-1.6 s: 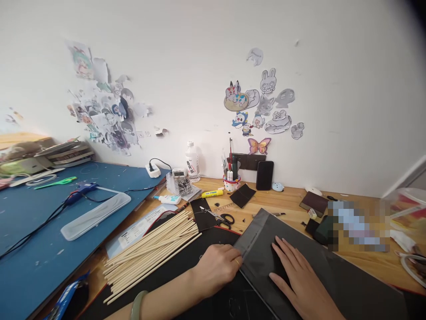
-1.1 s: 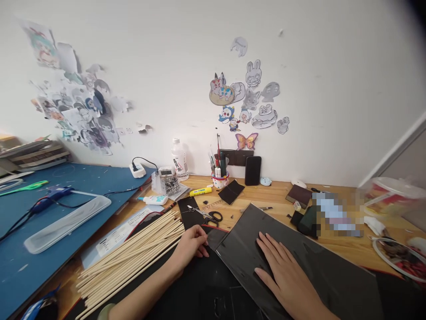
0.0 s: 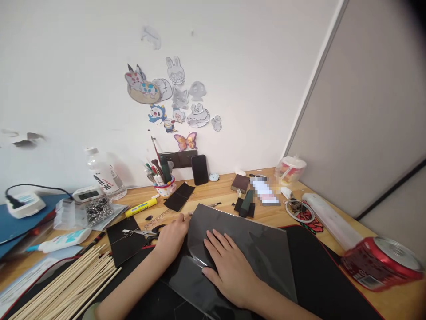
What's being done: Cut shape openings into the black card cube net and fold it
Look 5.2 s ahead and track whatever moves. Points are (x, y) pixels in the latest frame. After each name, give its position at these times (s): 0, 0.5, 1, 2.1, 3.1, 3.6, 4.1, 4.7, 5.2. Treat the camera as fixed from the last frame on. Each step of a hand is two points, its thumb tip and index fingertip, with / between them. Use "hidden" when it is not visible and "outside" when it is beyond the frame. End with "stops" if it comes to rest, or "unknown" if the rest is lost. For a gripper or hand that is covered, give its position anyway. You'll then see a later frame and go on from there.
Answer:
pack of black card in clear plastic sleeve: (236, 262) (232, 264) (231, 265) (189, 214) (210, 201) (202, 152) (201, 143) (201, 143) (198, 141)
left hand: (182, 225)/(189, 223) (196, 222)/(194, 219) (199, 228)/(197, 221) (131, 210)/(137, 202) (128, 193)/(136, 181) (137, 181)/(137, 175) (137, 180)/(135, 174) (136, 179)/(134, 174) (134, 178)/(129, 173)

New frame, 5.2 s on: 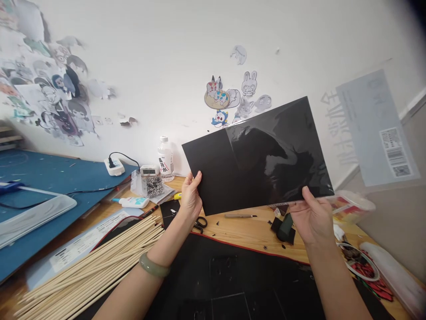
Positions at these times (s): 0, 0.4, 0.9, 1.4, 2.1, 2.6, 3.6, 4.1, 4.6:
pack of black card in clear plastic sleeve: (270, 156) (269, 154) (265, 154) (264, 148) (256, 164) (274, 150) (283, 166) (319, 174) (355, 183)
left hand: (204, 173)/(199, 167) (205, 174)/(201, 170) (205, 174)/(202, 169) (203, 172)/(201, 164) (209, 174)/(210, 171) (210, 175)/(208, 174) (219, 180)/(217, 178) stops
right hand: (302, 186)/(302, 182) (290, 188)/(290, 185) (276, 191)/(275, 186) (269, 194)/(270, 190) (270, 195)/(270, 191) (280, 194)/(280, 188) (287, 196)/(293, 203) unknown

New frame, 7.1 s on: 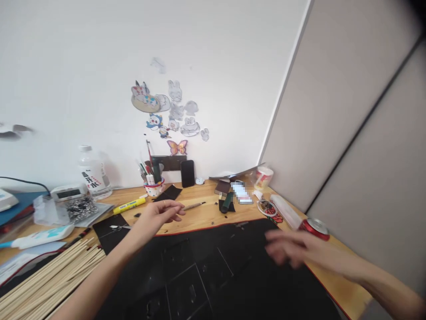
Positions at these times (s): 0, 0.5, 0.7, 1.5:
pack of black card in clear plastic sleeve: (234, 176) (239, 164) (255, 132) (182, 165)
left hand: (184, 205)/(184, 207) (173, 189)/(176, 193) (181, 190)/(185, 193) (122, 168)/(122, 162)
right hand: (271, 217)/(266, 210) (239, 157)/(238, 158) (241, 150)/(245, 145) (245, 155)/(235, 153)

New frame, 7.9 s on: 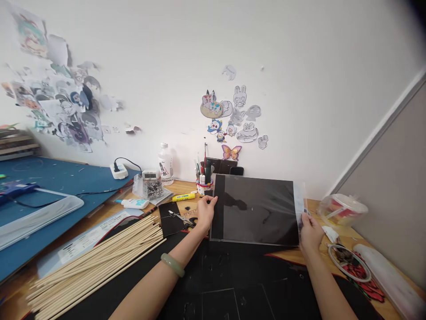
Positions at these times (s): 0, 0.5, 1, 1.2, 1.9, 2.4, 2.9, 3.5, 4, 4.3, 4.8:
pack of black card in clear plastic sleeve: (256, 211) (256, 206) (260, 210) (260, 209) (258, 209) (259, 208) (256, 206) (260, 208) (262, 214) stops
right hand: (302, 213)/(304, 210) (303, 201)/(313, 196) (242, 163)/(240, 162) (240, 160)/(240, 164) (238, 160)/(235, 168) (235, 162)/(229, 162) (236, 153)/(229, 154) (243, 173)/(251, 176) (243, 178)/(249, 180) stops

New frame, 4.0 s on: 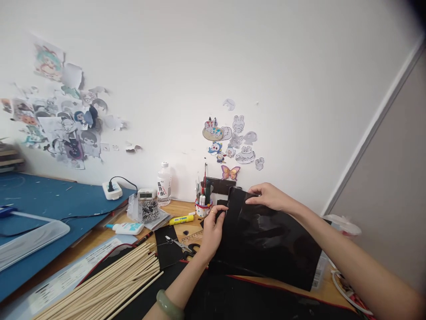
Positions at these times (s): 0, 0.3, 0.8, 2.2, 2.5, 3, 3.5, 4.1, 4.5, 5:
pack of black card in clear plastic sleeve: (268, 240) (269, 240) (269, 240) (274, 243) (271, 244) (269, 244) (279, 256) (281, 242) (295, 228) (240, 233)
left hand: (223, 212)/(227, 210) (222, 212)/(226, 208) (225, 212)/(225, 210) (226, 212)/(225, 207) (223, 209)/(222, 204) (230, 205)/(233, 211) (236, 211)/(238, 216) (226, 244)/(222, 254) (235, 231)/(234, 219) (229, 185)/(218, 153)
right hand: (247, 201)/(252, 203) (245, 201)/(251, 204) (244, 201)/(249, 203) (242, 203)/(246, 206) (241, 205)/(244, 207) (246, 203)/(244, 204) (255, 207)/(250, 206) (263, 197)/(259, 195) (295, 168)/(293, 161) (286, 172)/(284, 155)

